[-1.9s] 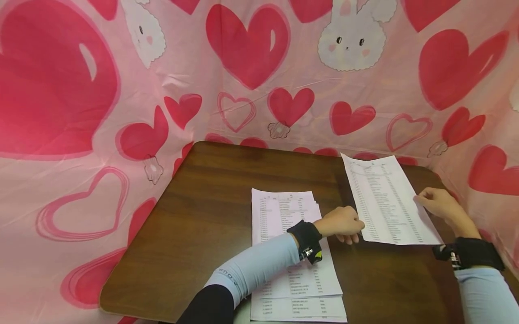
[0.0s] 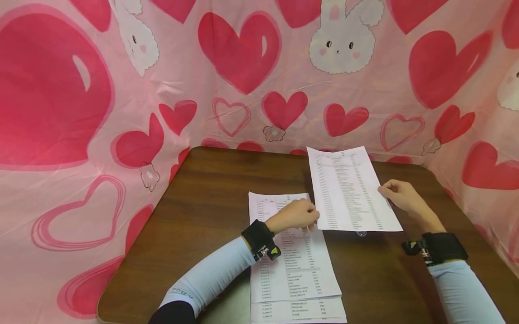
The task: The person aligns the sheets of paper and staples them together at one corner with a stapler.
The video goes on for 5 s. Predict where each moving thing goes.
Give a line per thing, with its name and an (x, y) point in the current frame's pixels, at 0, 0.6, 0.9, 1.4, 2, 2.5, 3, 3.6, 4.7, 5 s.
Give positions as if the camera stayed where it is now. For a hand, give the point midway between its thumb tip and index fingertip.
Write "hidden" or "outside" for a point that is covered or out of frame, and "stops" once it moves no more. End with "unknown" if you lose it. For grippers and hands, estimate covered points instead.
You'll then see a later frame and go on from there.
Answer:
printed paper sheet: (349, 190) (341, 189) (335, 190) (327, 190) (316, 187) (305, 192) (299, 195) (296, 199) (292, 215) (290, 218)
left hand: (313, 221) (305, 222) (297, 222) (287, 223) (277, 222) (268, 229) (261, 234) (257, 237) (252, 248) (251, 252)
right hand: (378, 192) (371, 191) (366, 191) (358, 191) (347, 189) (335, 194) (329, 197) (326, 201) (318, 213) (316, 215)

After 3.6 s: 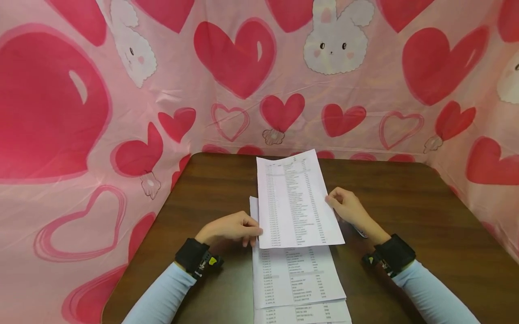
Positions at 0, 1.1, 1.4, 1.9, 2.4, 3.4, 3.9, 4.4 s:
printed paper sheet: (295, 201) (291, 217) (290, 220) (289, 223) (288, 224) hidden hidden hidden
stack of printed sheets: (294, 260) (294, 260) (294, 260) (294, 260) (294, 260) (293, 248) (289, 233) (290, 184)
left hand: (257, 240) (252, 251) (251, 255) (250, 257) (245, 243) (254, 224) (256, 210) (254, 177)
right hand: (325, 201) (319, 214) (316, 217) (316, 219) (319, 221) (319, 222) (318, 216) (328, 178)

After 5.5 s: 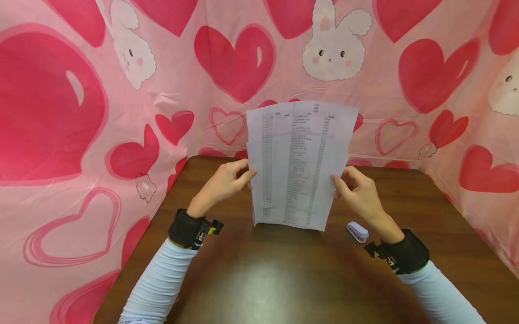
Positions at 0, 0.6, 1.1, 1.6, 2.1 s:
stack of printed sheets: (297, 167) (294, 182) (297, 183) stops
left hand: (250, 177) (254, 191) (255, 178) (258, 172) (255, 176)
right hand: (331, 181) (320, 198) (323, 189) (329, 190) (325, 195)

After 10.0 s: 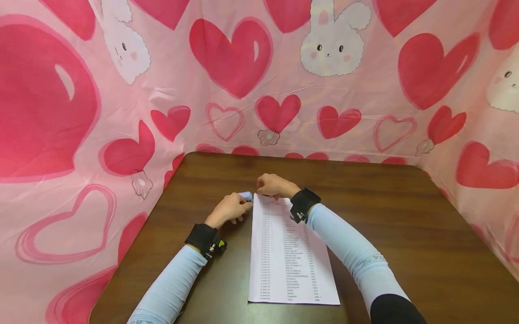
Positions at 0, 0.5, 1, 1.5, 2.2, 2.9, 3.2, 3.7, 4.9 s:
stack of printed sheets: (290, 247) (290, 247) (288, 248) (282, 252) (277, 252) stops
left hand: (246, 210) (250, 211) (248, 212) (243, 214) (237, 205) (238, 194) stops

